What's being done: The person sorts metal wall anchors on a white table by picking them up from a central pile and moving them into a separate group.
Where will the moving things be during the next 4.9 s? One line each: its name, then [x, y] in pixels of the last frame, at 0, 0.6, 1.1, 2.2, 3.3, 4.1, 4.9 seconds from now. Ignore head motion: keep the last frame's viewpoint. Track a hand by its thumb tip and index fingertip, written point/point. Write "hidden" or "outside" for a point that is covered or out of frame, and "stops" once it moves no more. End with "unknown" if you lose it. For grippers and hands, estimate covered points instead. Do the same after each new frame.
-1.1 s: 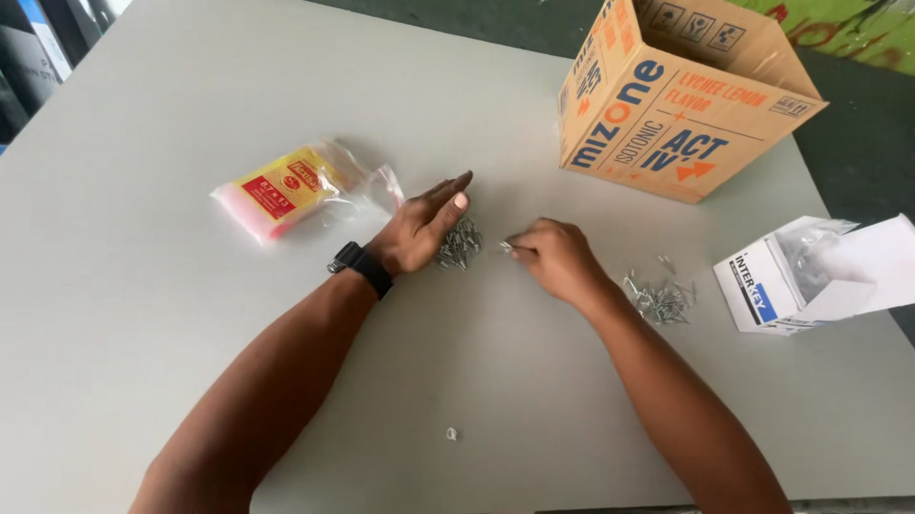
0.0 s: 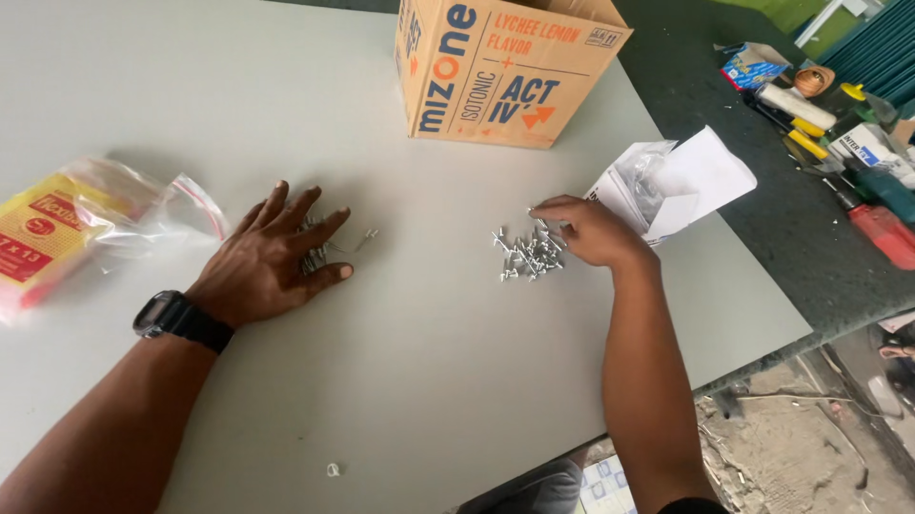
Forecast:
small bunch of metal wall anchors: [538, 217] [539, 218] [535, 215] [506, 208] [347, 233] hidden hidden
left hand: [342, 274]/[340, 210] [344, 275]/[342, 213] [345, 272]/[342, 211] [316, 184]/[327, 164] [291, 208]/[300, 178] [318, 277]/[300, 206] [349, 270]/[340, 218]
right hand: [575, 230]/[537, 211] [557, 241]/[548, 231] [564, 213]/[549, 206] [494, 205]/[485, 209] [331, 259]/[328, 239] [482, 203]/[483, 178] [524, 220]/[513, 210]

